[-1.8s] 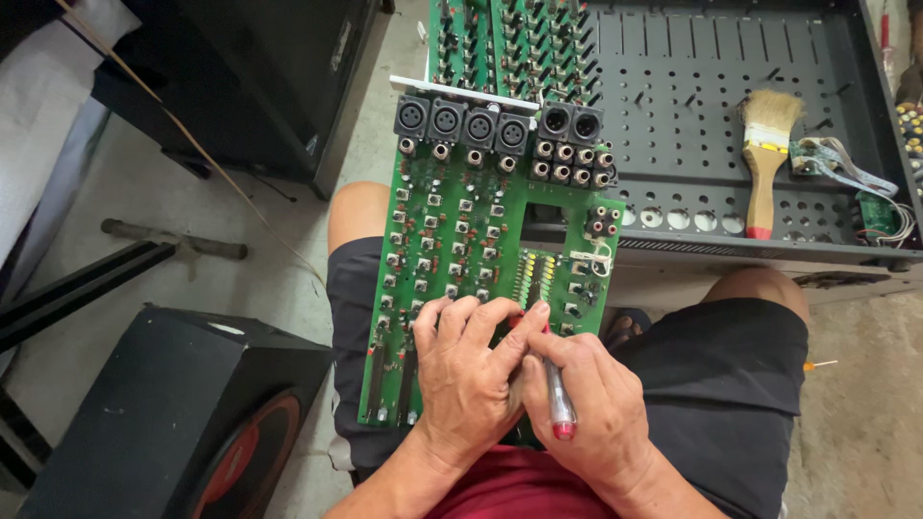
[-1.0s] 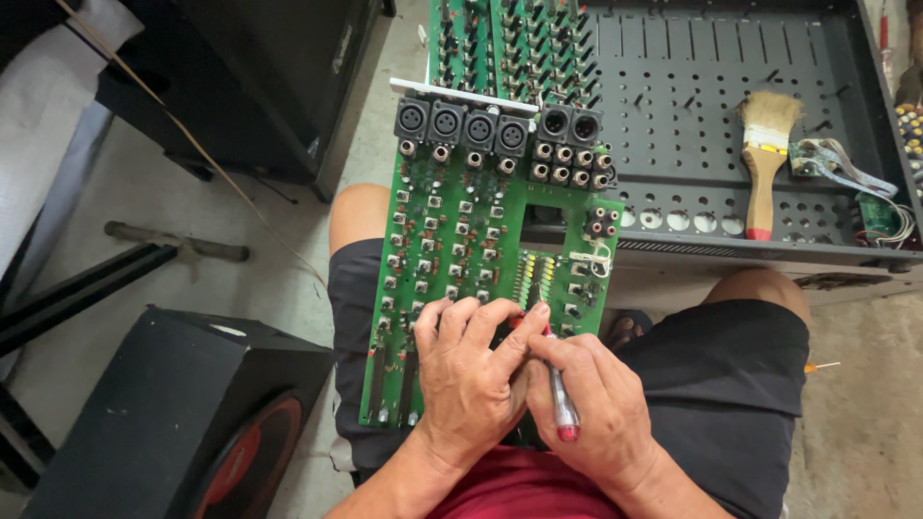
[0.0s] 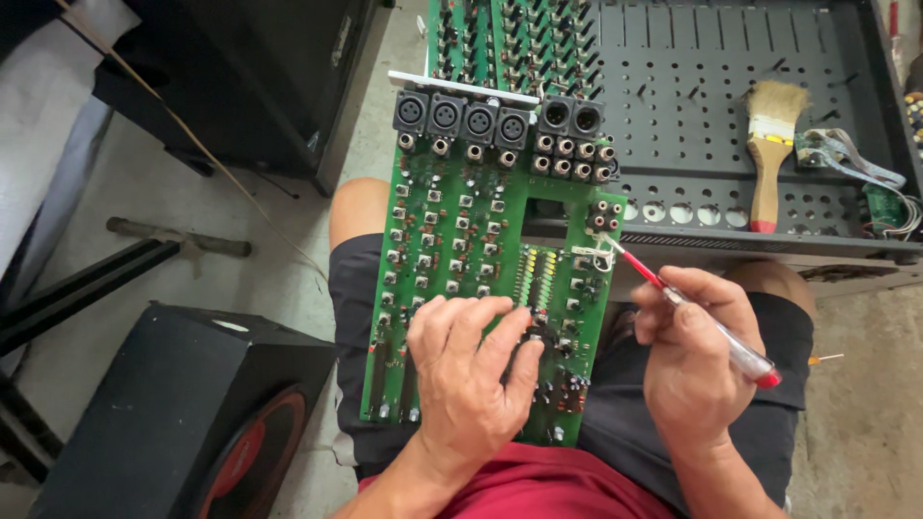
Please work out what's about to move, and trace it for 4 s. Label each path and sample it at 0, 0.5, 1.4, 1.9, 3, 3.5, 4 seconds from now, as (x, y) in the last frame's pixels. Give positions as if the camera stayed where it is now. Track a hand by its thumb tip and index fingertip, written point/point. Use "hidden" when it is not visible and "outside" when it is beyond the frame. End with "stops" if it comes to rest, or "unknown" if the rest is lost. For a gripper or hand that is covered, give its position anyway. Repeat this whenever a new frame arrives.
red and clear tester screwdriver: (695, 314) (670, 316) (638, 310) (653, 321) (625, 335) (619, 340) (620, 346)
left hand: (536, 343)/(524, 311) outside (553, 382)/(544, 352) (533, 361)/(530, 330) (528, 359)/(530, 333) stops
right hand: (692, 310)/(679, 278) (651, 301)/(644, 284) (599, 308)/(602, 301) (612, 314)/(609, 310) (587, 321)/(591, 319) stops

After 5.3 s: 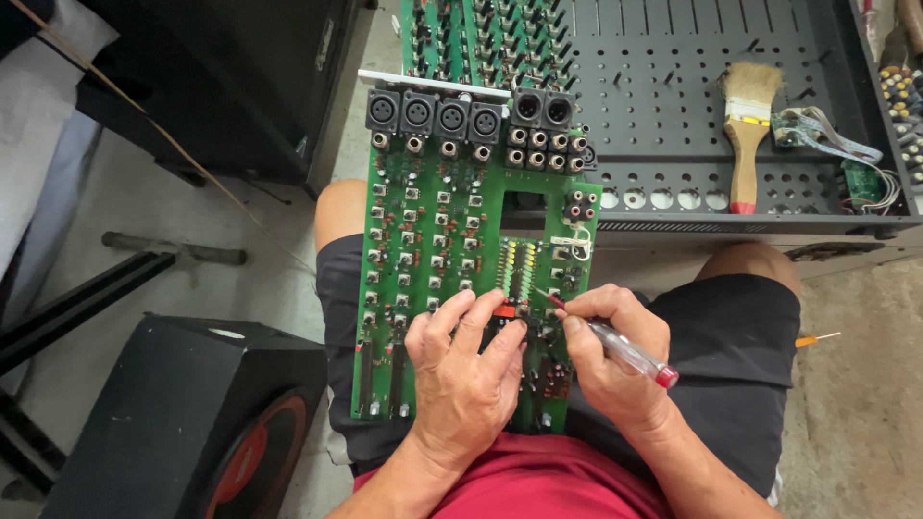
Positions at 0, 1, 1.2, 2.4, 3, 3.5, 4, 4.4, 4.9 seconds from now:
red and clear tester screwdriver: (606, 334) (604, 336) (604, 335) (602, 332) (603, 332) (603, 331) (603, 332) (616, 338) (631, 337)
right hand: (575, 316)/(575, 311) (572, 316)/(573, 311) (571, 318)/(573, 313) (567, 311)/(573, 308) (568, 311)/(572, 308) (564, 308)/(571, 305) (565, 310)/(572, 309) (581, 315)/(582, 310) (590, 310)/(604, 306)

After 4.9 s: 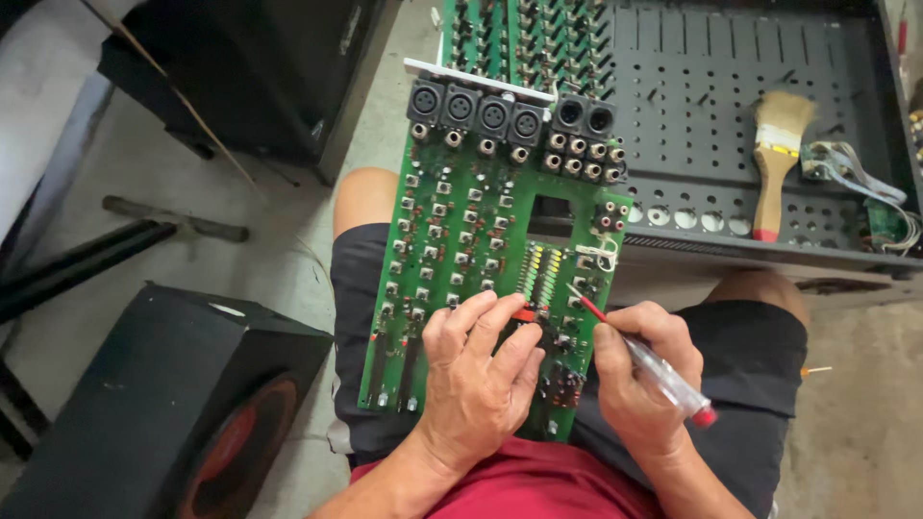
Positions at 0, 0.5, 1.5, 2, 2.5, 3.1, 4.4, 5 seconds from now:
red and clear tester screwdriver: (640, 353) (614, 347) (580, 348) (583, 354) stops
right hand: (600, 322)/(616, 319) (589, 328)/(597, 311) (561, 336)/(566, 313) stops

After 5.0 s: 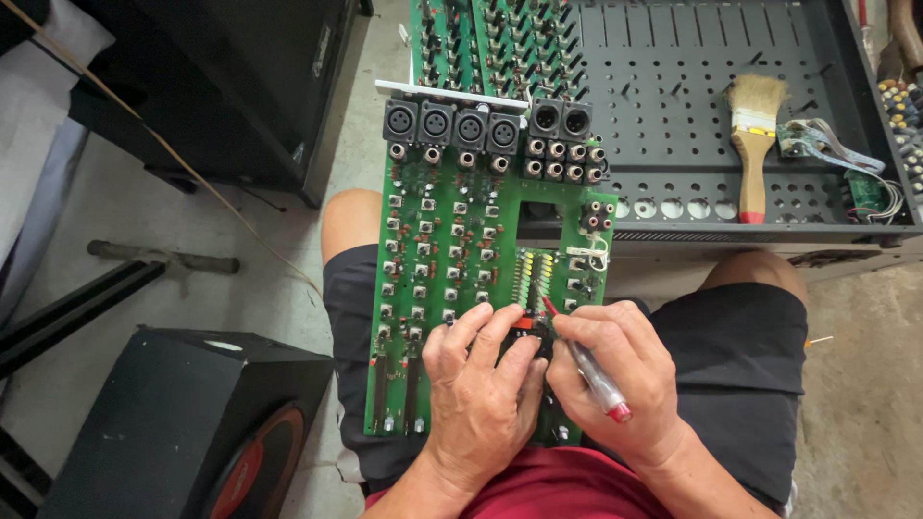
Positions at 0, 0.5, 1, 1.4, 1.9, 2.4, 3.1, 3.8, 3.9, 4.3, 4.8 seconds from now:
right hand: (562, 341)/(564, 321) (548, 356)/(546, 324) (554, 343)/(559, 322) (550, 341)/(554, 318) (557, 342)/(560, 321) (552, 343)/(556, 318) (559, 340)/(561, 315) (558, 339)/(561, 316) (556, 338)/(559, 315) (555, 344)/(554, 317) (552, 341)/(557, 323)

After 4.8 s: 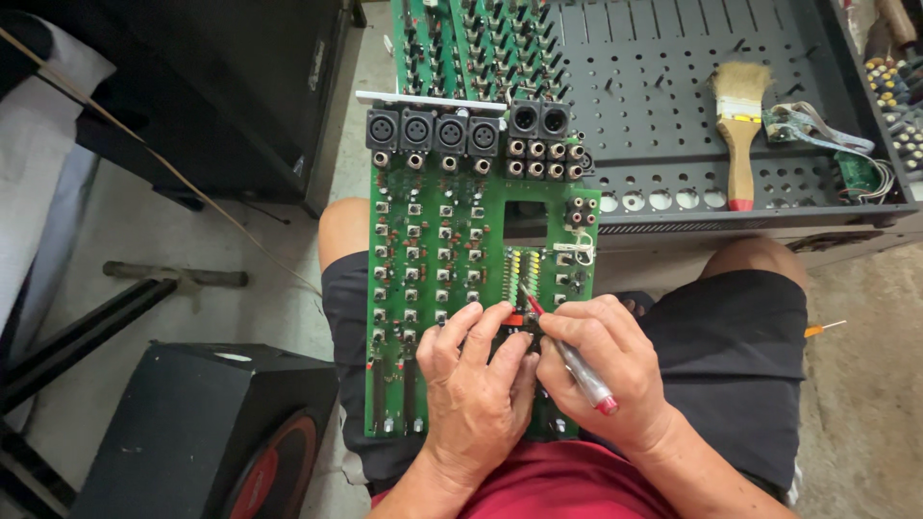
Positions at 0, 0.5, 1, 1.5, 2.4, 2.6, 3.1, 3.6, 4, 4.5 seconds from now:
red and clear tester screwdriver: (567, 350) (554, 347) (540, 357) (551, 351) (553, 355) (552, 352) (560, 359) (567, 358) (583, 355) (579, 358)
left hand: (530, 359)/(522, 334) (518, 358)/(515, 332) (517, 362)/(513, 330) (516, 360)/(515, 332) (518, 360)/(514, 333) (519, 361)/(516, 334) (522, 355)/(516, 332) (524, 357)/(521, 332) (541, 358)/(535, 330) (547, 355)/(536, 307)
right hand: (548, 337)/(551, 319) (537, 339)/(537, 314) (521, 357)/(521, 320) (532, 346)/(535, 318) (532, 343)/(535, 318) (533, 342)/(533, 317) (540, 341)/(542, 324) (549, 340)/(554, 328) (560, 340)/(566, 328) (559, 342)/(557, 328)

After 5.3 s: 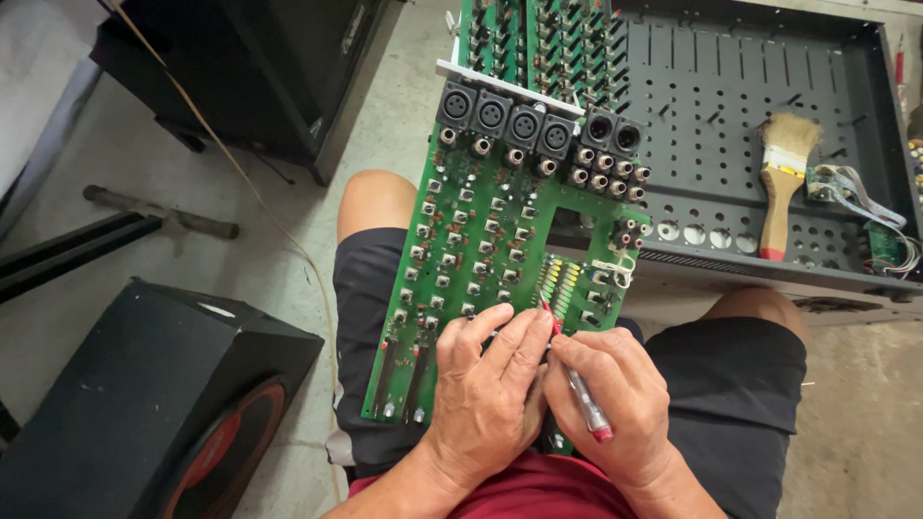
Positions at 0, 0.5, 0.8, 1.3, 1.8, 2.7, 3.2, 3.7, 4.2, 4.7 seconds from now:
red and clear tester screwdriver: (575, 381) (578, 378) (578, 374) (577, 374) (582, 384) (569, 385) (572, 386) (575, 398) (565, 395) (573, 399)
right hand: (555, 356)/(561, 340) (557, 355)/(569, 342) (556, 350)/(569, 339) (556, 350)/(566, 339) (558, 354)/(571, 349) (546, 361)/(557, 348) (548, 357)/(558, 347) (545, 366)/(560, 359) (541, 364)/(548, 354) (548, 367)/(558, 360)

